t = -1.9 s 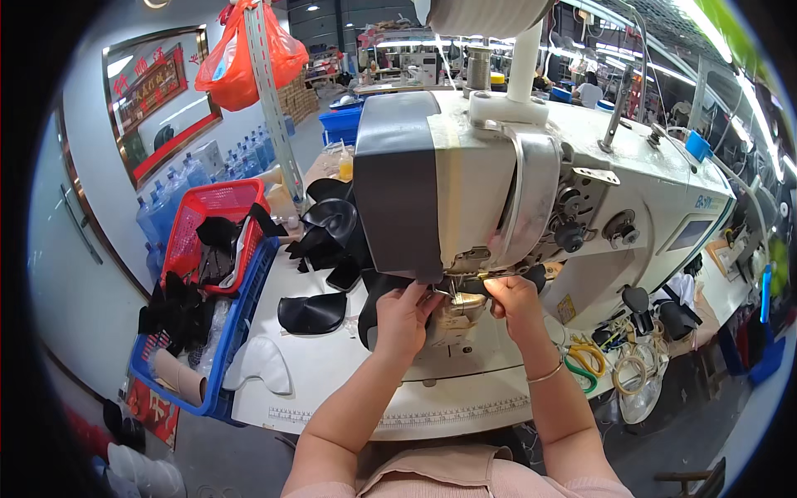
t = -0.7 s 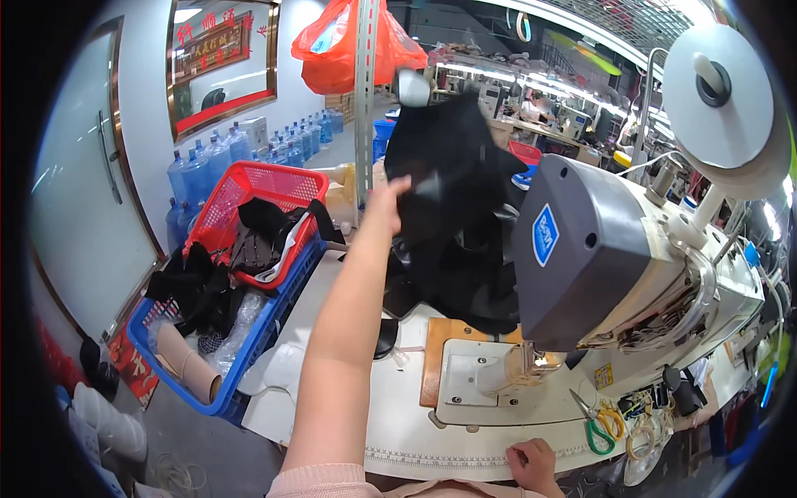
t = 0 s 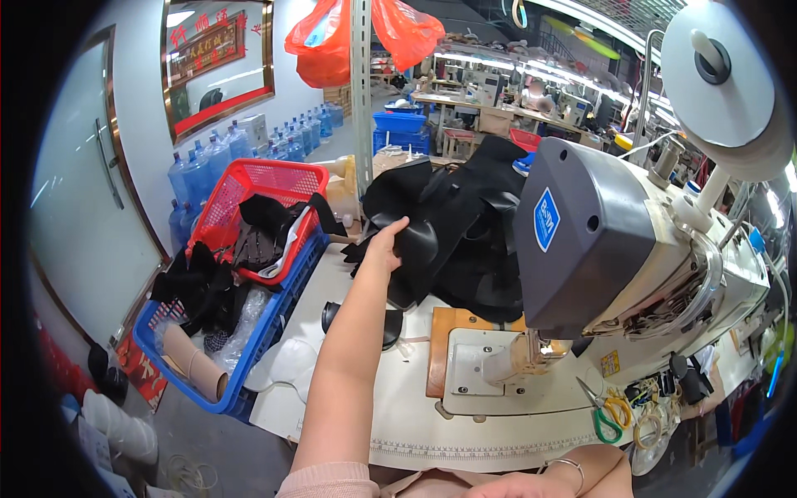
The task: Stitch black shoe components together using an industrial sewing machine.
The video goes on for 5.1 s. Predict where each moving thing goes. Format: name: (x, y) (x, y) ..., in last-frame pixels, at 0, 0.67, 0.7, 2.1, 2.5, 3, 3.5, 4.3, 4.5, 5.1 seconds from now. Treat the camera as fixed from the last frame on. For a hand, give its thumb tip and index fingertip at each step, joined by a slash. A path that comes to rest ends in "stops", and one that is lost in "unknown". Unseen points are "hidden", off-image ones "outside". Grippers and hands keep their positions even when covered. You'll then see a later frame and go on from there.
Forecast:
black shoe upper with glossy heel: (430, 224) (421, 106) (427, 102) (492, 225) (455, 230) (455, 230) (455, 230) (455, 230) (455, 230) hidden
black fabric shoe upper: (196, 280) (196, 280) (196, 280) (196, 280) (196, 280) (194, 281) (150, 219) (474, 430) (465, 420) (491, 456)
left hand: (404, 217)/(404, 220) (390, 73)/(396, 72) (397, 69)/(403, 70) (499, 181)/(462, 162) (232, 274)/(206, 262) (203, 305)/(211, 276) (127, 203)/(117, 200) (355, 403)/(362, 389) (410, 447)/(403, 415) (458, 479)/(469, 462)
right hand: outside outside outside (555, 460)/(555, 449) (516, 461)/(522, 465) (526, 449)/(527, 447) (517, 448)/(520, 445) (532, 429)/(534, 419) (537, 432)/(541, 421) (487, 418)/(473, 411)

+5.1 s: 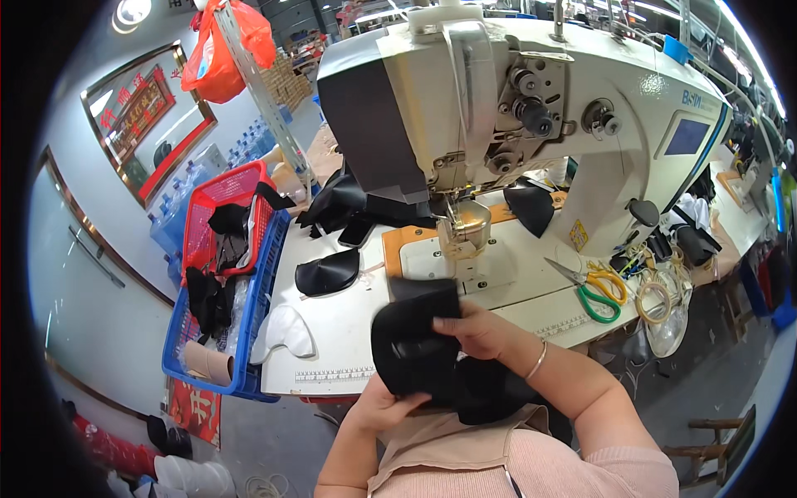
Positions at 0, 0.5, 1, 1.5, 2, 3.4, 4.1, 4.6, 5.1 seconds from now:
black fabric shoe upper: (430, 355) (519, 308) (489, 315) (488, 336) (473, 338) (508, 387) (520, 315) (483, 319) (483, 319)
left hand: (428, 393)/(431, 373) (442, 342)/(439, 327) (441, 313)/(461, 289) (452, 335)/(453, 319) (436, 334)/(443, 328) (506, 331)/(523, 319) (409, 356)/(422, 340) (349, 277)/(344, 257) (344, 269)/(341, 253)
right hand: (436, 323)/(426, 320) (571, 263)/(558, 250) (509, 330)/(505, 306) (521, 301)/(539, 310) (522, 325)/(537, 331) (508, 346)/(523, 304) (587, 283)/(581, 276) (598, 300)/(620, 280) (571, 314)/(576, 297)

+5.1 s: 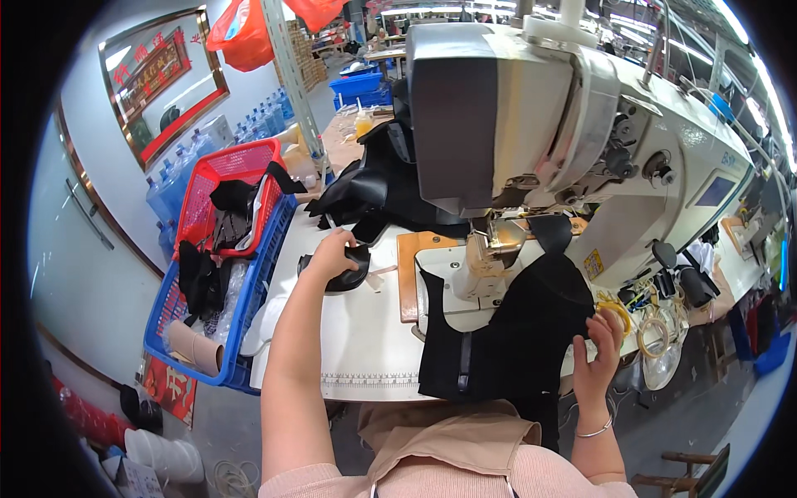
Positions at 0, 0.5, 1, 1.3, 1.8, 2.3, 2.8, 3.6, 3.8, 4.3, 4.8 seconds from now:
black fabric shoe upper: (513, 342) (513, 342) (513, 342) (513, 342) (513, 342) (513, 342) (513, 342) (513, 342) (513, 342) (502, 372) (486, 401)
curved black leather heel piece: (340, 268) (373, 285) (440, 323) (437, 343) (472, 428) (462, 411) (465, 390) (334, 428) (436, 382) (403, 415) (385, 397)
thin white backing strip: hidden (388, 269) (456, 303) (451, 328) (480, 417) (475, 408) (469, 382) hidden hidden hidden hidden
left hand: (354, 263)/(353, 247) (383, 321)/(390, 323) (447, 379)/(448, 379) (447, 398)/(448, 397) (471, 424)/(470, 416) (467, 414)/(464, 407) (459, 403)/(463, 397) (311, 340)/(320, 355) (438, 346)/(437, 346) (443, 403)/(440, 390) (386, 378)/(382, 368)
right hand: (583, 338)/(592, 322) (511, 357)/(518, 351) (459, 398)/(462, 392) (461, 413)/(464, 411) (477, 432)/(491, 422) (489, 409)/(480, 404) (499, 418)/(492, 409) (671, 347)/(672, 340) (680, 360)/(690, 344) (513, 324)/(517, 293) (487, 353)/(499, 328)

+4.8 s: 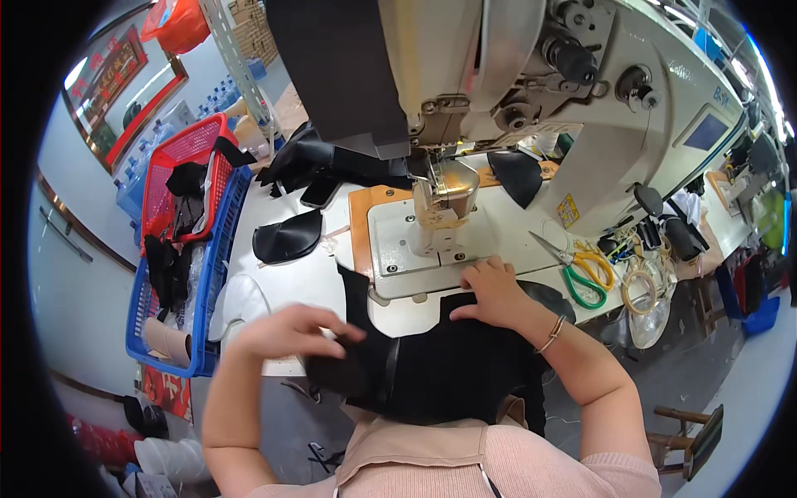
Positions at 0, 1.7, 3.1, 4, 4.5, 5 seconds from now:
black fabric shoe upper: (455, 367) (467, 352) (488, 275) (474, 232) (476, 232) (488, 237)
curved black leather heel piece: (342, 370) (404, 320) (397, 268) (402, 251) (403, 244) (404, 236)
left hand: (343, 349)/(340, 338) (441, 302)/(428, 300) (444, 236)/(435, 238) (441, 211)/(443, 190) (436, 226)/(423, 206) (407, 219)/(425, 206)

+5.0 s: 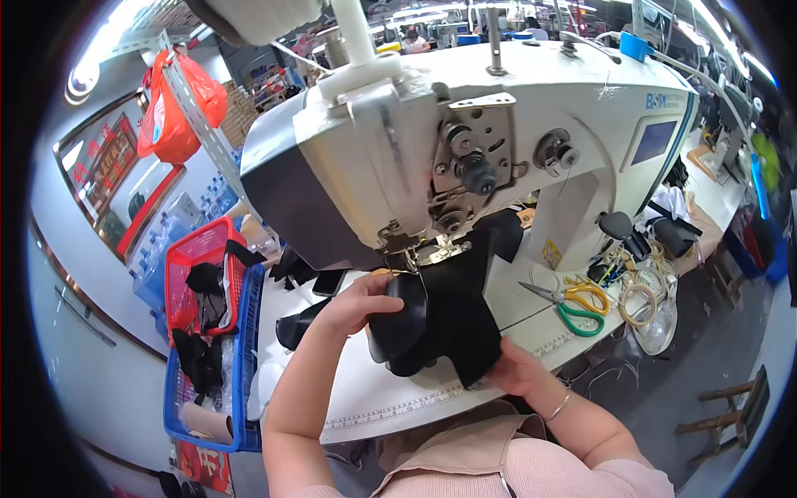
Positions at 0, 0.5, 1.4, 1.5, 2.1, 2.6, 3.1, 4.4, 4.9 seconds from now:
black fabric shoe upper: (461, 311) (480, 342) (478, 319) (478, 319) (486, 330) (482, 343) (480, 335) (484, 298) (478, 288)
left hand: (398, 304)/(412, 289) (385, 292)/(409, 291) (398, 306)/(415, 287) (398, 304)/(414, 287) (401, 292)/(418, 290) (407, 304)/(415, 301) (406, 303)/(416, 300) (395, 278)/(405, 278) (395, 275)/(403, 268)
right hand: (504, 337)/(477, 337) (533, 333)/(519, 316) (531, 339)/(522, 315) (531, 337)/(522, 313) (546, 315)/(532, 304) (549, 313)/(541, 310) (540, 315)/(528, 299) (521, 236)/(509, 236) (541, 251)/(523, 218)

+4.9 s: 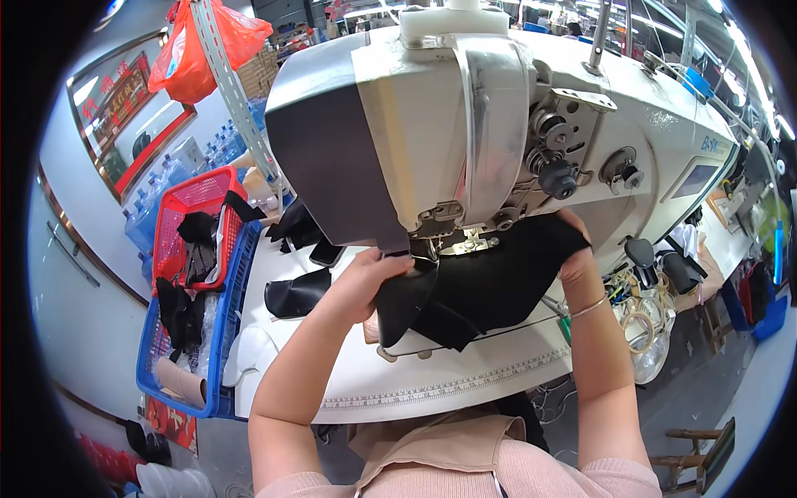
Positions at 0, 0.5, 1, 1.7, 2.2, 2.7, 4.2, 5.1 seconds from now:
black fabric shoe upper: (492, 284) (474, 311) (473, 304) (466, 303) (466, 304) (467, 300) (475, 294) (487, 293)
curved black leather heel piece: (403, 300) (402, 297) (403, 302) (401, 306) (401, 305) (399, 301) (414, 303) (419, 300)
left hand: (405, 256)/(414, 249) (406, 284)/(412, 272) (413, 288)/(416, 276) (410, 292)/(418, 277) (414, 300)/(413, 287) (418, 303)/(407, 295) (427, 283)/(403, 251) (433, 278)/(414, 240)
right hand: (563, 258)/(550, 220) (506, 335)/(483, 303) (503, 306)/(501, 271) (472, 325)/(478, 293) (469, 323)/(475, 291) (507, 292)/(503, 271) (510, 188)/(496, 183) (506, 196)/(508, 194)

